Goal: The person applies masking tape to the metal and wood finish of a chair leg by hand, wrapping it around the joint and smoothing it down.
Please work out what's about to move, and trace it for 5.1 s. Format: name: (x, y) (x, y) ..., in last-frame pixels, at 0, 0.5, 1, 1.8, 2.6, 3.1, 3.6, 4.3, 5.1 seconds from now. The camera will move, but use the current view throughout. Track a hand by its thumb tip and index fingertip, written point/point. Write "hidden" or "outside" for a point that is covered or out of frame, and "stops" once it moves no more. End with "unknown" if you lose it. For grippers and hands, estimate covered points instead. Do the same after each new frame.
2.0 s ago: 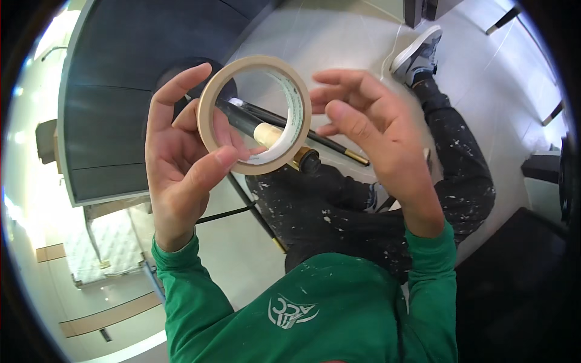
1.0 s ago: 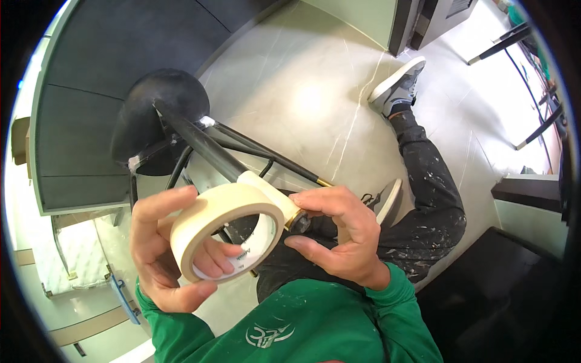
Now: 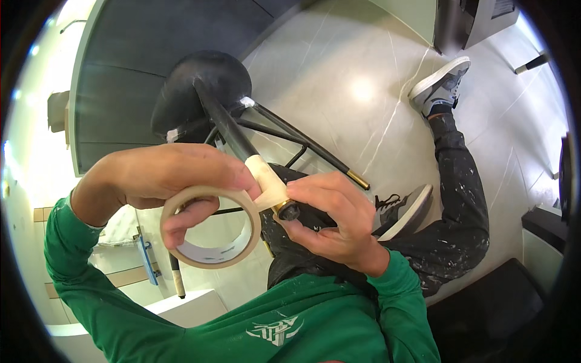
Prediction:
roll of beige masking tape: (211, 227) (217, 234) (224, 229) (225, 255) (255, 250) (264, 250) (280, 243) (289, 233) (316, 222)
left hand: (238, 181)/(248, 210) (251, 206)/(260, 228) (263, 178)/(265, 213) (255, 212)/(261, 238) (283, 217)/(287, 238) (286, 218)/(297, 240) (297, 217)/(311, 237) (302, 209)/(320, 226) (309, 189)/(338, 203)
right hand: (286, 217)/(293, 190) (292, 207)/(304, 179) (299, 202)/(303, 180) (297, 208)/(302, 184) (303, 205)/(310, 184) (310, 205)/(322, 182) (320, 204)/(328, 181) (337, 202)/(333, 177) (351, 191)/(348, 171)

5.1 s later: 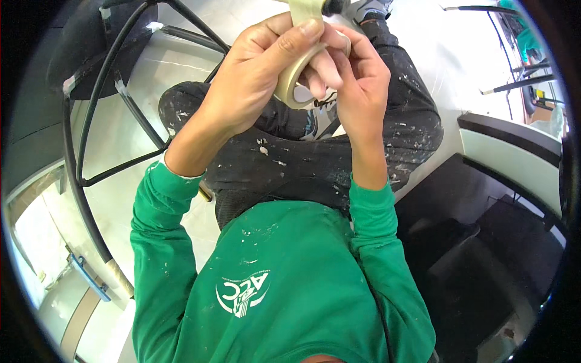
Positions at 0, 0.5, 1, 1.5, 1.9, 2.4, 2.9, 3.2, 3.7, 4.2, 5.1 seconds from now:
roll of beige masking tape: (307, 73) (315, 61) (323, 44) (249, 61) (237, 59) (227, 46) (229, 45) outside outside outside outside
left hand: (305, 19)/(332, 46) (287, 12)/(319, 34) (271, 21)/(285, 18) (197, 54)/(197, 51) (173, 77)/(173, 77) (155, 89)/(159, 88) (117, 90)/(126, 86) (61, 44)/(86, 32) outside outside unknown
right hand: (331, 47)/(323, 28) (325, 41)/(321, 27) (301, 52)/(327, 28) (283, 51)/(299, 41) (292, 25)/(311, 33) (297, 22)/(319, 25) (294, 6)/(317, 10) (293, 7)/(311, 15) (294, 15)/(312, 19) (291, 19)/(313, 13) (302, 37)/(292, 11)

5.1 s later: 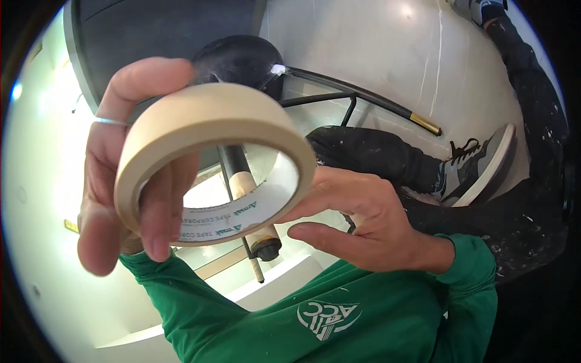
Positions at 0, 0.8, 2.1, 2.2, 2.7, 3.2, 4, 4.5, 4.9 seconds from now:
roll of beige masking tape: (215, 165) (179, 194) (212, 235) (213, 237) (234, 257) (232, 252) (199, 260) (191, 257) (183, 253)
left hand: (74, 244)/(179, 49) (118, 227)/(146, 112) (197, 273)/(174, 183) (202, 275)/(175, 188) (219, 297)/(210, 189) (210, 229)/(251, 237) (220, 222)/(221, 252) (205, 213)/(218, 241) (203, 205)/(202, 242)
right hand: (298, 233)/(279, 216) (304, 237)/(277, 228) (313, 233)/(279, 218) (313, 232)/(280, 217) (313, 230)/(294, 203) (321, 225)/(295, 201) (302, 232)/(279, 209) (296, 230)/(274, 205) (299, 221)/(278, 195)

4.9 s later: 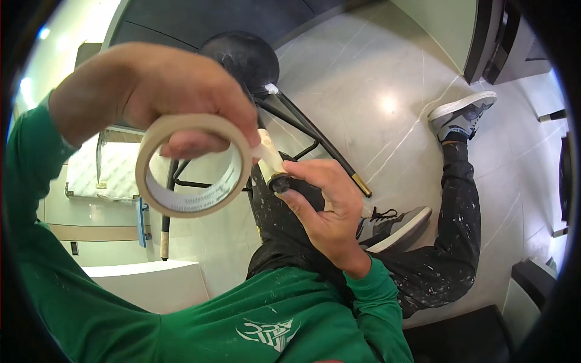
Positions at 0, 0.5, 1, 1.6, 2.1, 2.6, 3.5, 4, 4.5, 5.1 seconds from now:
roll of beige masking tape: (193, 165) (191, 199) (224, 170) (202, 196) (205, 211) (228, 175) (235, 126) (189, 160) (204, 202) (223, 208)
left hand: (252, 135)/(226, 163) (246, 179)/(196, 200) (288, 139)/(250, 168) (255, 147)/(220, 193) (256, 178)/(235, 205) (285, 122)/(276, 175) (312, 96)/(280, 145) (248, 119)/(235, 166) (253, 171)/(241, 197) (265, 165)/(256, 196)
right hand: (281, 194)/(288, 165) (283, 196)/(288, 166) (285, 194)/(292, 168) (283, 195)/(288, 168) (285, 193)/(290, 168) (285, 193)/(297, 168) (283, 186)/(292, 158) (283, 186)/(288, 160) (291, 183)/(291, 158) (308, 183)/(308, 159)

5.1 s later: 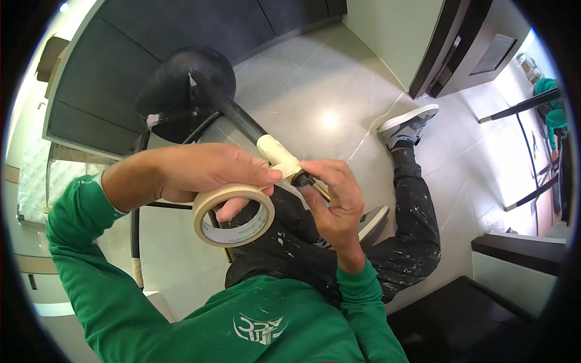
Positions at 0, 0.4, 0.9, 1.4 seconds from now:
roll of beige masking tape: (233, 215) (246, 191) (261, 157) (266, 141)
left hand: (279, 169)/(262, 201) (288, 136)/(285, 176) (306, 118)/(294, 147) (297, 127)/(279, 159)
right hand: (301, 187)/(305, 165) (313, 186)/(311, 162) (311, 175)/(304, 152) (295, 168)/(274, 163)

